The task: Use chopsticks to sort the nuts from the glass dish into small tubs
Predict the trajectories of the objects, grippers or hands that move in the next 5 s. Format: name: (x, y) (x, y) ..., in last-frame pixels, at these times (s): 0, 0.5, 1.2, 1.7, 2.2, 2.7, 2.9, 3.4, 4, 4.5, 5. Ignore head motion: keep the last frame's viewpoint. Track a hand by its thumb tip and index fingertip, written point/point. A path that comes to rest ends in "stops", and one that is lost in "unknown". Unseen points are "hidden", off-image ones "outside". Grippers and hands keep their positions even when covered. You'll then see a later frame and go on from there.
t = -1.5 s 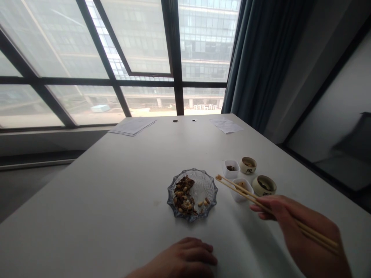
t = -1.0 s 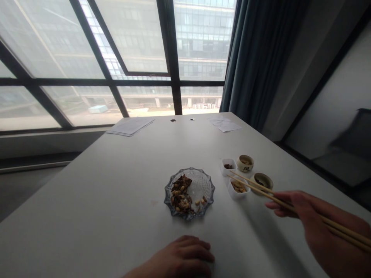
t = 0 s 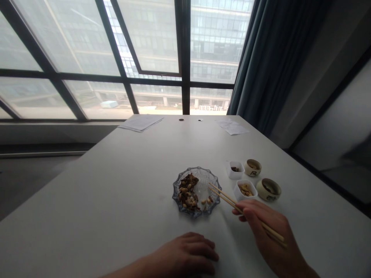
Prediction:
pair of wooden chopsticks: (246, 213) (231, 202) (270, 172) (267, 169) (228, 193) (237, 186) (281, 163) (295, 165) (289, 179) (230, 193) (236, 188)
small pale nut: (203, 203) (203, 203) (229, 167) hidden hidden hidden hidden hidden hidden hidden hidden
small round pale nut: hidden hidden (203, 202) (203, 202) (202, 198) (204, 190) (230, 160) hidden hidden hidden hidden
small tan nut: hidden hidden (206, 201) (206, 201) (206, 201) (206, 201) (206, 201) (206, 201) (206, 201) (206, 197) (207, 191)
right hand: (244, 211)/(234, 212) (223, 187)/(229, 215) (264, 155)/(259, 169) (260, 155)/(254, 165) (219, 189)/(223, 199) (232, 173)/(232, 187) (275, 150)/(271, 159) (286, 149)/(283, 159) (273, 163)/(267, 173) (218, 185)/(222, 200) (229, 177)/(229, 191)

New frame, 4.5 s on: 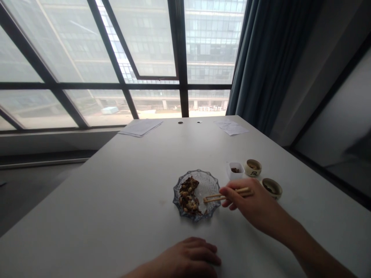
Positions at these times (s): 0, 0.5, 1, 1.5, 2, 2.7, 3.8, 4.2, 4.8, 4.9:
pair of wooden chopsticks: (229, 195) (234, 191) (291, 156) (259, 164) (218, 190) (241, 178) (222, 185) stops
small brown nut piece: hidden hidden hidden hidden (196, 185) (207, 172) hidden hidden hidden hidden
right hand: (216, 188)/(221, 203) (226, 179)/(228, 193) (282, 143)/(282, 153) (252, 154)/(249, 163) (211, 185)/(214, 198) (234, 169)/(232, 180) (215, 182)/(218, 192) (216, 179)/(219, 192) (216, 179)/(220, 193) (217, 176)/(220, 192)

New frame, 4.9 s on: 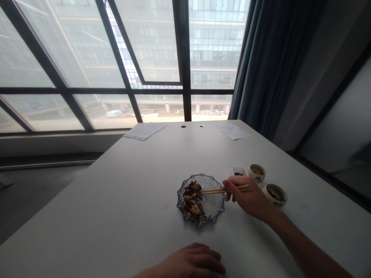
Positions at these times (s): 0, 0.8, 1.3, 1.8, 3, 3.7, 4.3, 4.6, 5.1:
pair of wooden chopsticks: (226, 190) (280, 170) (253, 179) (224, 193) (269, 170) (224, 190) (266, 174) (280, 169) (234, 186)
small dark nut piece: (201, 193) (235, 165) hidden hidden hidden hidden hidden hidden hidden
slender tan nut: hidden hidden hidden hidden (200, 189) (200, 189) (225, 168) hidden hidden
right hand: (222, 181)/(224, 197) (273, 154)/(269, 164) (247, 170)/(246, 183) (216, 193)/(220, 202) (258, 165)/(257, 170) (219, 182)/(220, 196) (257, 162)/(254, 169) (272, 157)/(271, 164) (229, 176)/(228, 188)

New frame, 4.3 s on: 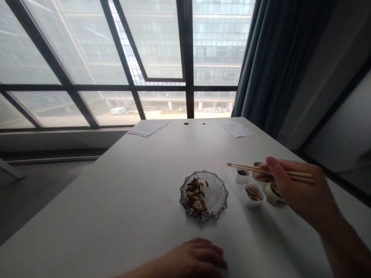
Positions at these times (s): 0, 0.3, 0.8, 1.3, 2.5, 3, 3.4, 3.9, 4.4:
pair of wooden chopsticks: (271, 171) (286, 167) (237, 182) (228, 190) (226, 188) (227, 189) (259, 178) (276, 170) (228, 187)
small dark nut piece: hidden hidden hidden hidden (203, 182) (204, 182) (223, 164) hidden hidden
right hand: (262, 159)/(258, 167) (278, 155)/(276, 161) (232, 172)/(231, 184) (223, 180)/(232, 200) (219, 184)/(222, 196) (221, 182)/(223, 197) (250, 170)/(249, 182) (265, 160)/(265, 172) (223, 179)/(223, 193)

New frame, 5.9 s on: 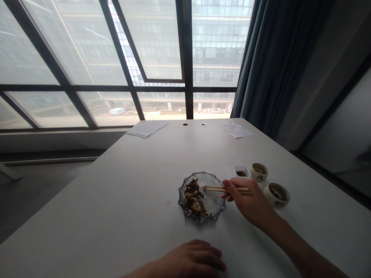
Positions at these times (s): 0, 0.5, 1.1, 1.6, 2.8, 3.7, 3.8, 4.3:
pair of wooden chopsticks: (228, 190) (281, 167) (277, 162) (224, 188) (303, 185) (226, 190) stops
small round pale nut: (205, 188) (239, 159) hidden hidden hidden hidden hidden hidden
right hand: (222, 180)/(222, 196) (272, 155)/(268, 162) (270, 151)/(266, 161) (219, 181)/(218, 194) (287, 174)/(283, 179) (222, 180)/(223, 197) (223, 178)/(225, 194) (223, 179)/(229, 196)

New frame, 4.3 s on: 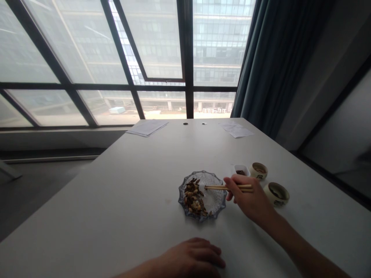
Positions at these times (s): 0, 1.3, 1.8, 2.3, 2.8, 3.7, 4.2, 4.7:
pair of wooden chopsticks: (229, 188) (283, 166) (251, 175) (222, 188) (252, 176) (228, 187) (225, 188) (272, 168)
small dark nut piece: (206, 188) (243, 165) hidden hidden hidden hidden hidden hidden
small dark nut piece: hidden hidden hidden (197, 182) (216, 167) hidden hidden hidden
right hand: (223, 178)/(229, 195) (275, 150)/(273, 163) (246, 165)/(243, 176) (217, 186)/(218, 196) (246, 169)/(242, 177) (223, 180)/(223, 193) (222, 177)/(221, 192) (263, 157)/(262, 167)

